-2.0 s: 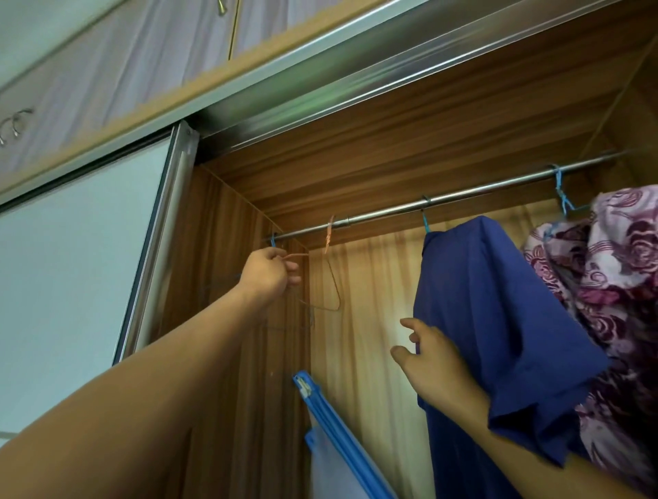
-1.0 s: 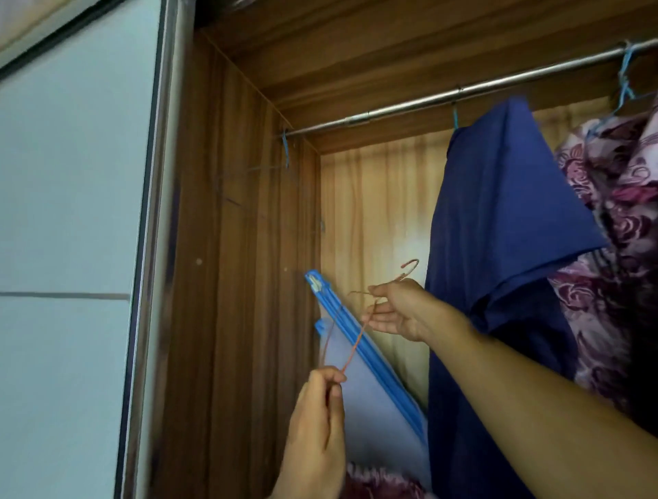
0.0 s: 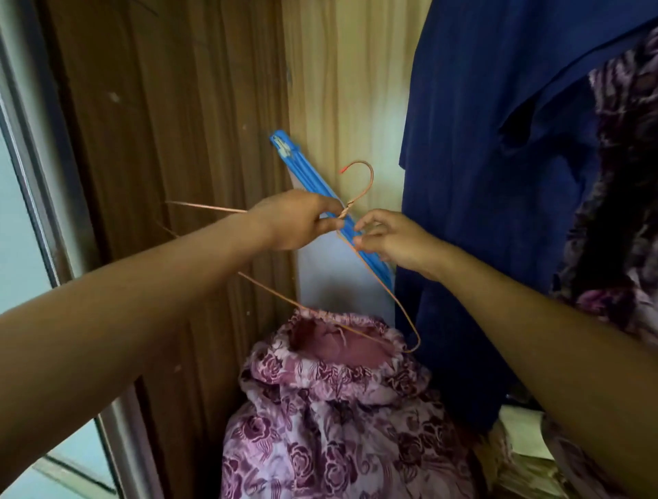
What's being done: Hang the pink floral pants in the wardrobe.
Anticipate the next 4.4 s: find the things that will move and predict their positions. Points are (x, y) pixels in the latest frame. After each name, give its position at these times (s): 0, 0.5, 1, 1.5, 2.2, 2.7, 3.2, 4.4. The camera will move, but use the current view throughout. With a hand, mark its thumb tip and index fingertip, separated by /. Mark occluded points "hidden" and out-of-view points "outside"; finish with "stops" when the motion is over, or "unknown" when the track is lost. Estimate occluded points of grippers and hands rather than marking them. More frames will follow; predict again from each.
orange wire hanger: (324, 252) (312, 285) (326, 261) (352, 235) (377, 230) (331, 142) (319, 31) outside
pink floral pants: (339, 427) (341, 424) (339, 399) (349, 383) (368, 369) (349, 292) (359, 208) (505, 74)
left hand: (341, 221)/(340, 216) (324, 260)/(319, 263) (329, 251)/(323, 261) (331, 317)/(331, 289) (311, 233)/(300, 239) (284, 157)/(272, 164) (279, 70)/(272, 83) (409, 2)/outside
right hand: (355, 242)/(355, 235) (393, 337)/(401, 341) (359, 264)/(358, 266) (381, 254)/(399, 251) (410, 249)/(418, 236) (433, 188)/(457, 196) (415, 48)/(471, 25) outside

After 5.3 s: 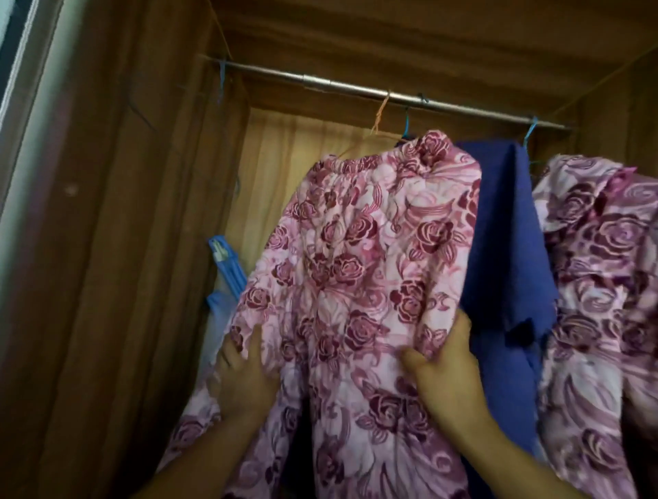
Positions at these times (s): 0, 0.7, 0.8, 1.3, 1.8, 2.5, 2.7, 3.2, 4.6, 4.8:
pink floral pants: (355, 319) (384, 346) (384, 351) (361, 401) (367, 402) (367, 402) (367, 402) (367, 402) hidden hidden
left hand: (280, 363)/(255, 323) (364, 434)/(360, 400) (353, 446)/(348, 405) outside outside outside outside outside outside outside
right hand: (404, 349)/(439, 305) (400, 441)/(417, 435) (390, 448)/(413, 438) outside outside outside outside outside outside outside

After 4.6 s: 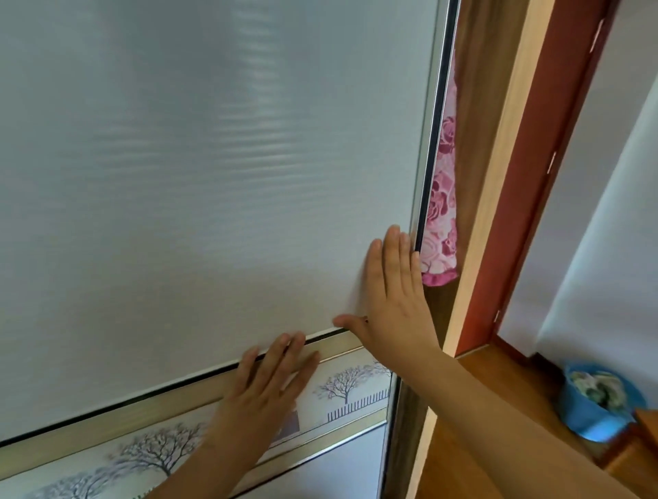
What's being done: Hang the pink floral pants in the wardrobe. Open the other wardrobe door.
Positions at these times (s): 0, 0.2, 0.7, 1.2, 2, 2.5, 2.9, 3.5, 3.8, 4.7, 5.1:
white sliding wardrobe door with tree band: (216, 226) (237, 225) (242, 216) (249, 221) outside stops
left hand: (281, 396)/(306, 347) (296, 389)/(324, 341) (295, 393)/(323, 343) (312, 397)/(336, 338) (301, 433)/(309, 394) outside outside outside outside outside outside
right hand: (335, 313)/(382, 240) (355, 303)/(399, 238) (416, 234)/(421, 224) (418, 287)/(428, 233) (390, 368)/(392, 333) (257, 494)/(252, 451) outside outside outside outside outside

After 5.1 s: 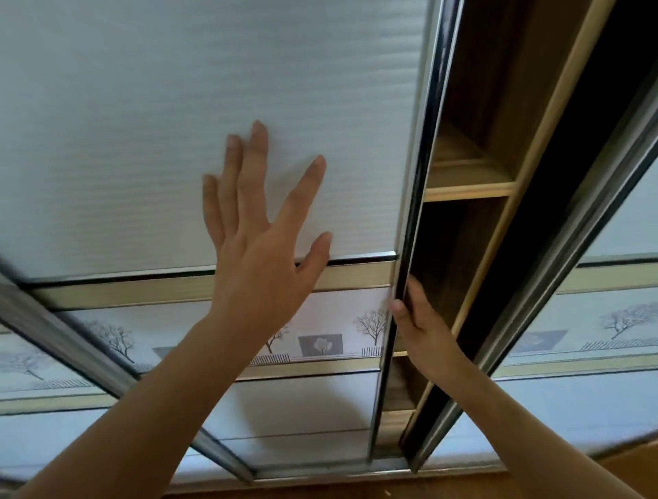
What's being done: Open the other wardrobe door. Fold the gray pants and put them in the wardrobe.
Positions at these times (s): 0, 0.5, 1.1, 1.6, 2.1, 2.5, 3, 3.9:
white sliding wardrobe door with tree band: (216, 206) (151, 188) (69, 192) (36, 192) (15, 210) (51, 269) (51, 269) hidden
left hand: (322, 228)/(309, 160) (307, 214)/(222, 128) (174, 224)/(45, 154) (99, 233)/outside (57, 263)/outside (52, 421)/(9, 390) outside unknown
right hand: (393, 299)/(389, 271) (300, 305)/(302, 284) (196, 312)/(208, 287) (155, 323)/(160, 304) (145, 343)/(133, 308) (175, 353)/(171, 329) outside outside

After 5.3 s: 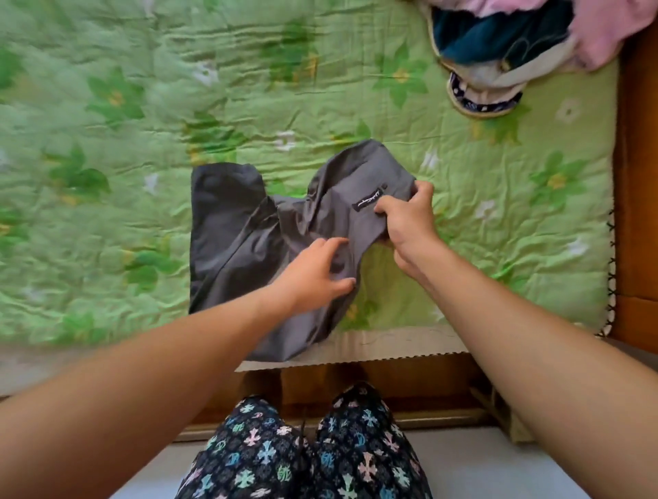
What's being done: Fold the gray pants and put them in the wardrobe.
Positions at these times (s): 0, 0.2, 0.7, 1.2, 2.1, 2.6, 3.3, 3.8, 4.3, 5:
gray pants: (288, 247) (266, 242) outside outside outside outside outside hidden hidden hidden
left hand: (353, 282)/(346, 243) (352, 264)/(323, 207) unknown
right hand: (377, 206)/(394, 184) (343, 141)/(347, 102) unknown

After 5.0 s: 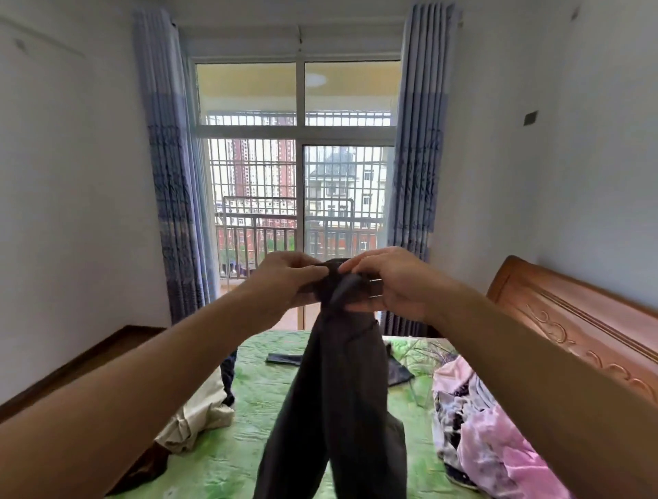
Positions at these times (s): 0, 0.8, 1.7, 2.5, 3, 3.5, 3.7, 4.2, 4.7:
gray pants: (339, 396) (322, 380) (344, 373) (297, 347) (296, 365) (356, 393) (402, 390) (440, 396) (435, 414)
left hand: (324, 274)/(323, 273) (301, 280)/(308, 269) (351, 261)/(334, 251) (295, 204)/(283, 200) (300, 211)/(289, 208) (326, 233)/(306, 222) (398, 232)/(374, 229) (465, 223)/(445, 216) (432, 274)/(411, 262)
right hand: (355, 275)/(341, 274) (398, 313)/(394, 304) (376, 251)/(383, 212) (383, 349)/(371, 372) (366, 359)/(361, 363) (418, 377)/(413, 375) (446, 374)/(438, 364) (465, 384)/(452, 373) (451, 263)/(443, 243)

